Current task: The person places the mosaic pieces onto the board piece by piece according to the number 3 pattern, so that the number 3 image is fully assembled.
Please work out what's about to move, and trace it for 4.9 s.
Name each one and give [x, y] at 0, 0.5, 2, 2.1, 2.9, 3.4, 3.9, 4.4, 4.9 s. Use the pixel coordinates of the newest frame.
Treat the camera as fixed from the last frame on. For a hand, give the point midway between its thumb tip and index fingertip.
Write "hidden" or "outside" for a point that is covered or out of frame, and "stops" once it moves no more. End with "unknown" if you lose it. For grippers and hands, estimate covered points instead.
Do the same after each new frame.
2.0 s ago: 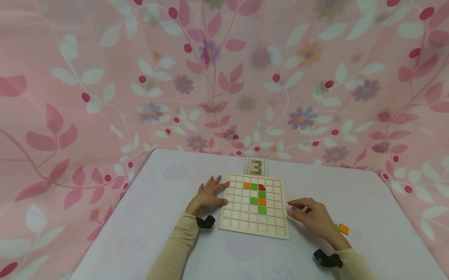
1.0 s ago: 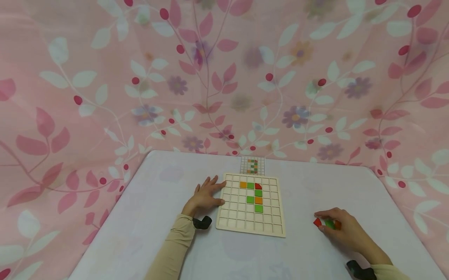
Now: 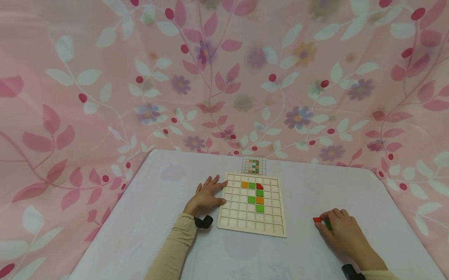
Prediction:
red quarter-circle mosaic tile: [317, 220] [311, 214] [269, 214] [268, 215] [261, 216] stops
right hand: [319, 224] [312, 219] [269, 218] [268, 219] [261, 221] [260, 222] [260, 222] [260, 221] [302, 199]

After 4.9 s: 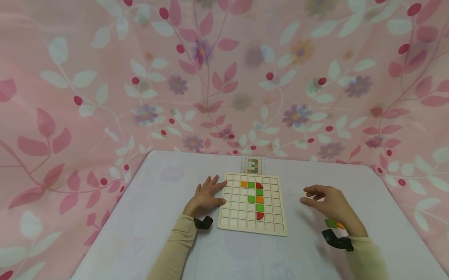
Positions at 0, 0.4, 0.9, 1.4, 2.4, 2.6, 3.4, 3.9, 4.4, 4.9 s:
green square mosaic tile: [331, 223] [331, 223] [331, 223] [330, 222] [329, 217] [327, 214] [306, 210] [290, 209] [272, 211] [261, 210]
right hand: [302, 198] [335, 210] [334, 225] [332, 225] [331, 220] [329, 218] [308, 214] [291, 212] [274, 215] [261, 215]

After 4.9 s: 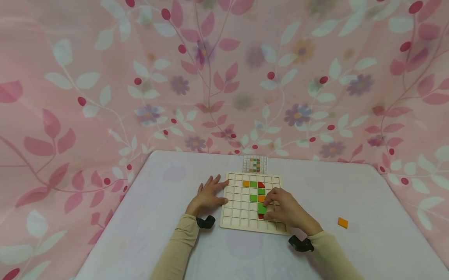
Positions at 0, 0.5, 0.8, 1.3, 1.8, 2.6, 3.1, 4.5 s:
green square mosaic tile: [262, 209] [255, 211] stops
right hand: [263, 214] [256, 214] [255, 215] [254, 218] [254, 218] [254, 215] [254, 215] [353, 212]

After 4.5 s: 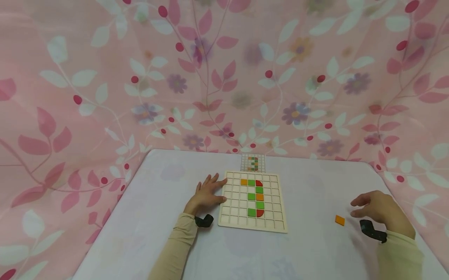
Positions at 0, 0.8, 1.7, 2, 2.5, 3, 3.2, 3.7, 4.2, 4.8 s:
orange square mosaic tile: [340, 220] [340, 219] [338, 204] [332, 201] [323, 193] [308, 189] [302, 187] [288, 187] [272, 192] [260, 197]
right hand: [350, 210] [342, 222] [340, 208] [333, 205] [325, 198] [310, 192] [304, 191] [290, 190] [273, 195] [261, 201]

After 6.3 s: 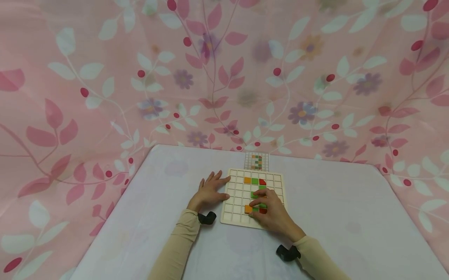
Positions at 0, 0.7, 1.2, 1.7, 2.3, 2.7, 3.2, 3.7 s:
right hand: [248, 213] [247, 213] [246, 213] [247, 213] [246, 212] [246, 213] [246, 212] [256, 200]

